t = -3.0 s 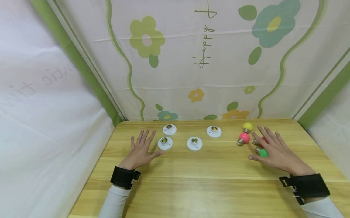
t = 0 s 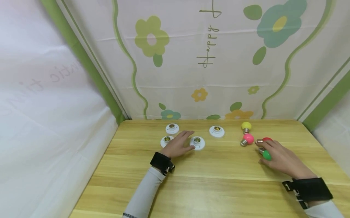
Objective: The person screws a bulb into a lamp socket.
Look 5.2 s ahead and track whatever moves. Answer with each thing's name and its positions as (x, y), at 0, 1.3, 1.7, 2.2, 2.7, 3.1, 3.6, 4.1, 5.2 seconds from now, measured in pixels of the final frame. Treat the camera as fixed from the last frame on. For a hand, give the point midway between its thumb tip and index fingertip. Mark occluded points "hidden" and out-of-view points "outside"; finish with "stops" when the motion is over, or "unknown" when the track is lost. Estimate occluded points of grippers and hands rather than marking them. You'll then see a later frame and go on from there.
green light bulb: (266, 154) (264, 154) (264, 154) (263, 154) (262, 154) (258, 154) (253, 153) (246, 150) (235, 148)
right hand: (259, 154) (262, 157) (262, 157) (261, 157) (260, 157) (256, 156) (250, 155) (245, 153) (234, 150)

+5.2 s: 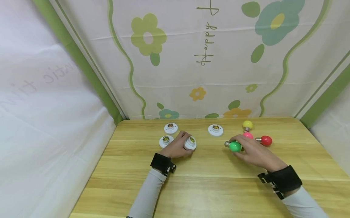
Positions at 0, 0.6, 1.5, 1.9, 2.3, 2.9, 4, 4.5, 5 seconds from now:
green light bulb: (234, 147) (230, 146) (222, 144) (220, 143) (219, 142) (217, 141) (212, 141) (211, 142) (209, 143)
white lamp socket: (190, 143) (189, 143) (190, 144) (191, 144) (192, 144) (192, 144) (195, 146) stops
left hand: (193, 145) (193, 146) (193, 147) (194, 147) (195, 147) (196, 147) (199, 150) stops
right hand: (233, 149) (229, 149) (221, 147) (219, 146) (217, 145) (216, 143) (211, 144) stops

